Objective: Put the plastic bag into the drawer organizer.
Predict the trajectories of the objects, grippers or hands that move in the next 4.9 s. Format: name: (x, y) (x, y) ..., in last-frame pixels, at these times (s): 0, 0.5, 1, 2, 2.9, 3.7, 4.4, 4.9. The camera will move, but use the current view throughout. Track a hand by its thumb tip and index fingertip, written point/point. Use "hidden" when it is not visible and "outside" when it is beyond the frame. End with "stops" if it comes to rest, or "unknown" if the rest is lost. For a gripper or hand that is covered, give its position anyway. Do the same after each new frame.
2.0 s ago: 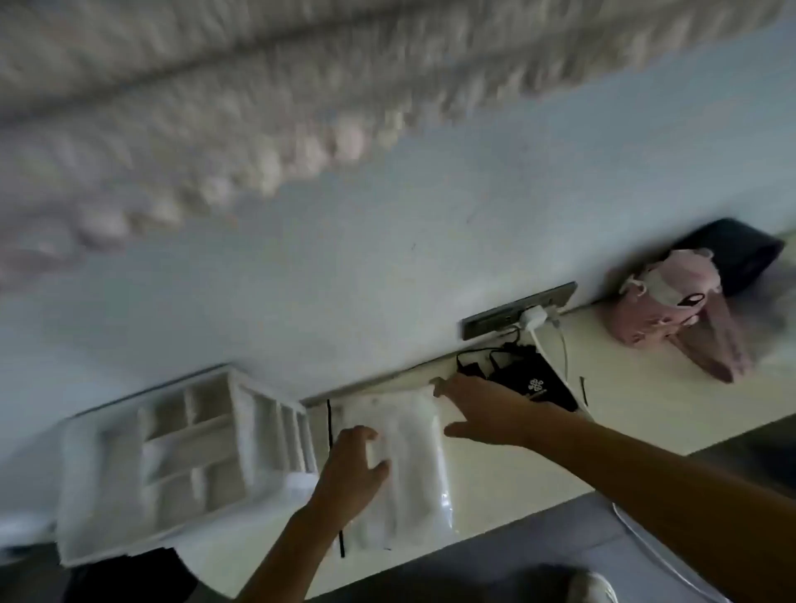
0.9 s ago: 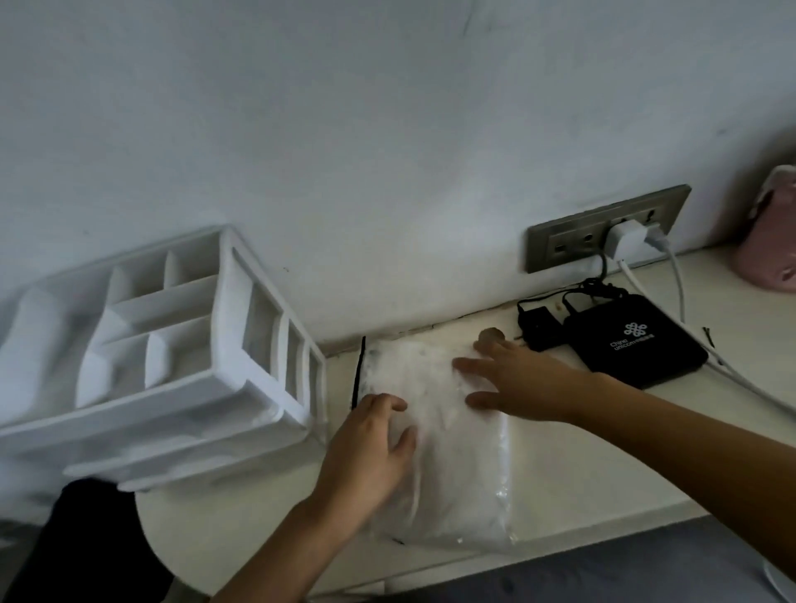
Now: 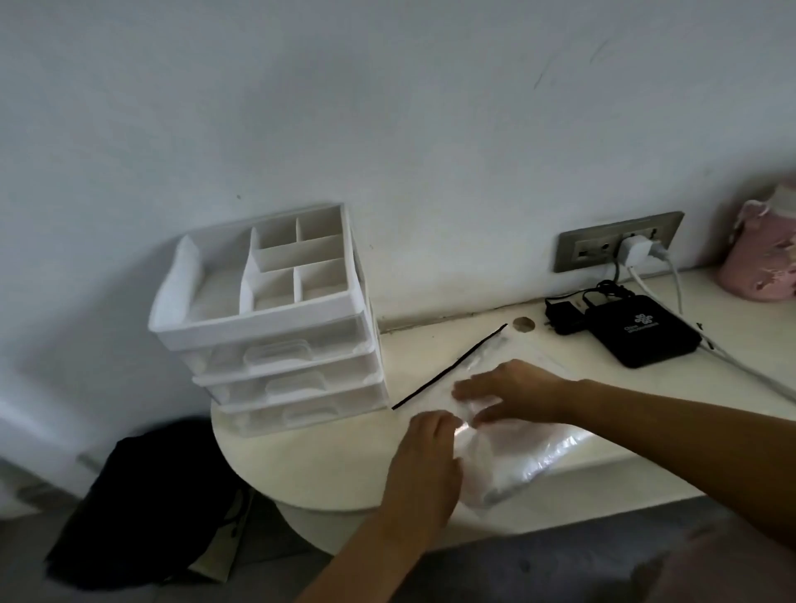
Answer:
clear pack of disposable gloves with black strip: (498, 429) (499, 429) (516, 471) (540, 454) (483, 393) stops
clear plastic organizer drawer: (289, 377) (289, 377) (289, 377) (289, 377) (289, 377) (289, 377) (282, 400) (294, 430)
left hand: (468, 479)/(468, 435) (471, 468)/(486, 453) (481, 450)/(455, 436) (562, 461)/(503, 397) (441, 387)/(442, 379) (302, 381)/(311, 400) (296, 389)/(301, 410) (305, 448)/(308, 468)
right hand: (471, 423)/(450, 389) (462, 395)/(458, 396) (471, 398)/(477, 412) (548, 318)/(564, 336) (555, 334)/(561, 325) (351, 354)/(373, 309) (337, 322)/(353, 324) (361, 323)/(376, 323)

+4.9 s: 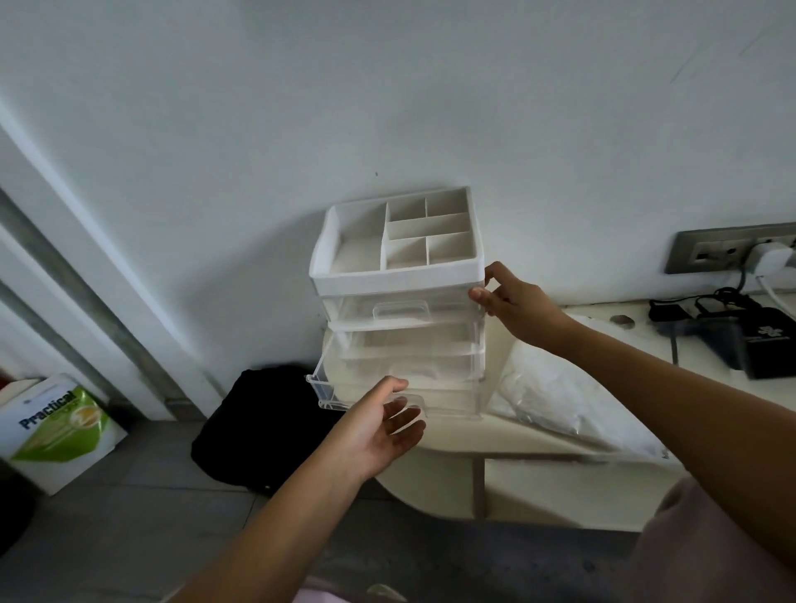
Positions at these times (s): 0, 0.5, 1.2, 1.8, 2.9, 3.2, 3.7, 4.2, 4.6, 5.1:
clear plastic organizer drawer: (398, 373) (402, 390) (408, 384) stops
thin clear plastic glove: hidden hidden hidden hidden hidden hidden hidden (651, 392) (768, 313) (788, 344)
left hand: (411, 385)/(410, 402) (426, 401)/(429, 423) (612, 419)/(603, 415) (611, 401)/(576, 387) (615, 399)/(592, 359) (624, 410)/(606, 369) (628, 414)/(593, 380) (623, 406)/(587, 380) (623, 402)/(585, 397) (721, 312)/(751, 347)
right hand: (470, 288)/(482, 291) (473, 293)/(484, 295) (670, 353)/(708, 382) (676, 403)/(676, 421) (636, 398)/(626, 398) (652, 406)/(638, 398) (643, 399)/(634, 414) (668, 378)/(665, 384) outside outside

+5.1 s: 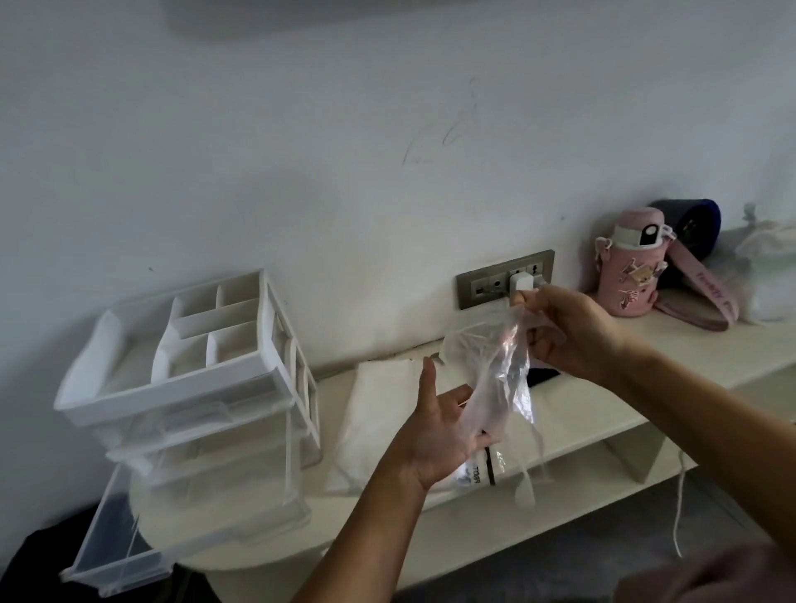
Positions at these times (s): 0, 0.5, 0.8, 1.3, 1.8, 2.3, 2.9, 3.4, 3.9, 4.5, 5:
thin clear plastic glove: (498, 373) (460, 385) (341, 398) (202, 466) (178, 481) (152, 503) (192, 495) (197, 494) (191, 500) stops
left hand: (452, 356)/(497, 371) (420, 352)/(418, 355) (289, 353)/(301, 365) (190, 424)/(182, 447) (172, 467)/(154, 492) (142, 481)/(142, 471) (208, 511)/(205, 446) (219, 518)/(192, 453) (227, 434)/(212, 462) (433, 438)/(417, 413) (440, 450)/(417, 420)
right hand: (522, 308)/(537, 311) (508, 308)/(508, 336) (424, 350)/(426, 367) (287, 377)/(298, 378) (194, 445)/(172, 441) (208, 519)/(187, 466) (200, 532)/(193, 453) (224, 471)/(227, 428) (334, 401)/(360, 413) (502, 423)/(494, 427) (502, 450)/(474, 439)

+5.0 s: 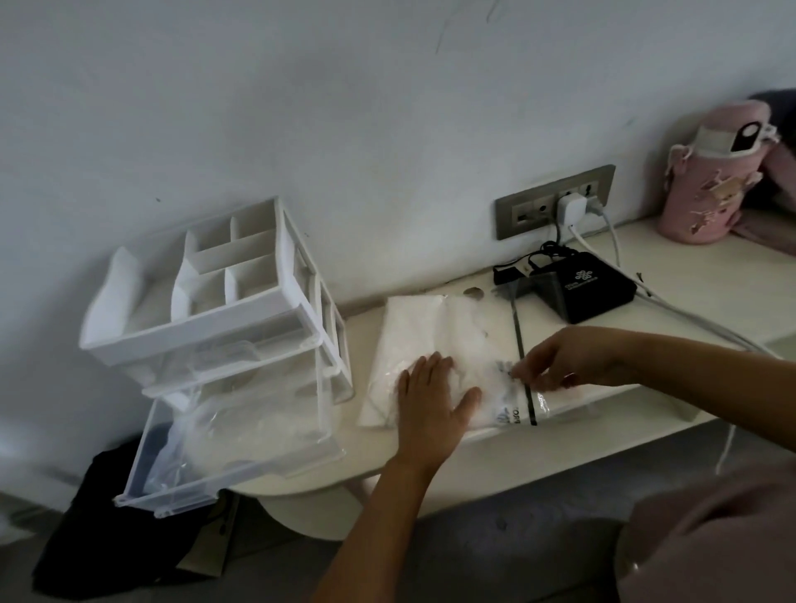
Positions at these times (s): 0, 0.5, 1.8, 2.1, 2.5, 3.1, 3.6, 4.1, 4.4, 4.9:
thin clear plastic glove: hidden (490, 386) (585, 330) (575, 379) (521, 381) (288, 385) (272, 406) (258, 417) (263, 416) (276, 409)
left hand: (477, 388)/(451, 357) (475, 389)/(450, 358) (520, 319)/(488, 289) (506, 330)/(511, 303) (450, 388)/(454, 323) (193, 333)/(192, 362) (170, 380)/(165, 406) (188, 376)/(176, 387) (160, 387)/(140, 373) (260, 438)/(236, 386)
right hand: (546, 389)/(515, 378) (506, 385)/(502, 380) (560, 264)/(570, 291) (545, 294)/(572, 300) (472, 267)/(484, 286) (263, 294)/(278, 336) (269, 331)/(268, 319) (241, 408)/(221, 400) (263, 422)/(260, 397) (266, 437)/(281, 407)

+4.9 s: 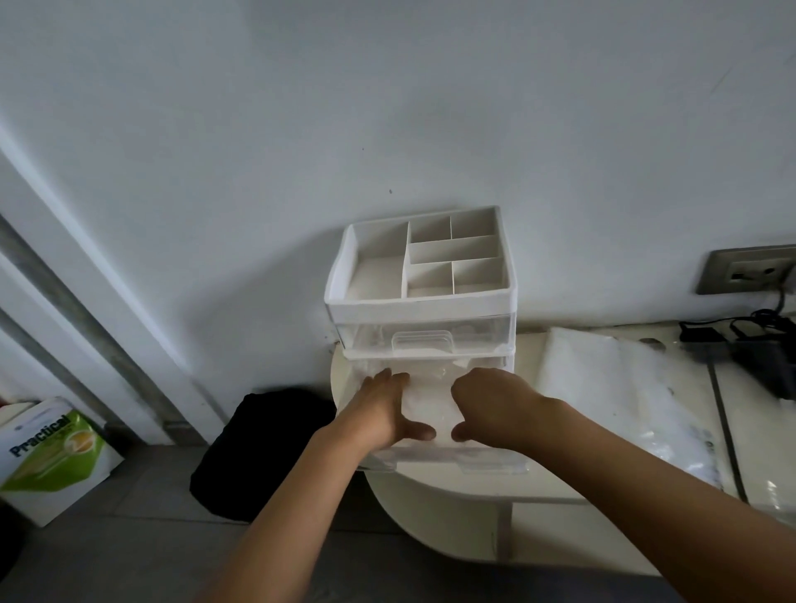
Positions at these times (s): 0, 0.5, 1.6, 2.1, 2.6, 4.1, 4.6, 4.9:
thin clear plastic glove: (432, 404) (421, 404) (432, 409) (406, 407) stops
thin clear plastic glove: hidden hidden hidden hidden hidden (725, 411) (758, 374) outside
left hand: (436, 427)/(412, 371) (412, 424)/(399, 397) (431, 439)/(419, 373) (535, 374)/(504, 404) (682, 439)/(653, 406) (658, 439)/(627, 412) (649, 371)/(654, 381) (754, 390)/(780, 416)
right hand: (448, 428)/(459, 403) (428, 432)/(433, 400) (456, 440)/(443, 389) (653, 387)/(694, 405) (723, 427)/(751, 445) (767, 383)/(760, 388) outside outside

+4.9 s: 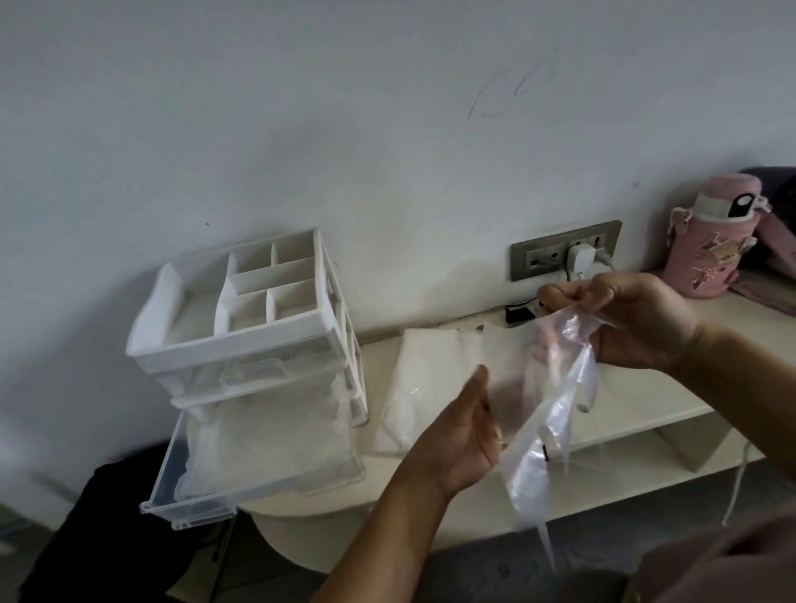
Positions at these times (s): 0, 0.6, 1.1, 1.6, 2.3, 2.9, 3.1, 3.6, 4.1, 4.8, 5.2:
thin clear plastic glove: (541, 392) (280, 470) (189, 497) (187, 442) (193, 453) (226, 446) (233, 436) (232, 440) (247, 439) (267, 451) (267, 451)
left hand: (497, 365)/(532, 379) (363, 355)/(362, 354) (244, 398)/(273, 395) (226, 403)/(220, 411) (212, 414)/(196, 430) (270, 436)/(267, 406) (272, 452)/(258, 401) (287, 469)/(253, 396) (302, 446)/(261, 394) (311, 381)/(292, 405) (474, 389)/(464, 376)
right hand: (562, 310)/(540, 299) (377, 399)/(372, 414) (292, 430)/(292, 430) (309, 342)/(331, 351) (264, 440)/(242, 416) (271, 464)/(259, 417) (271, 450)/(275, 396) (293, 421)/(307, 383) (283, 402)/(315, 376) (478, 367)/(494, 380) (535, 392)/(540, 395)

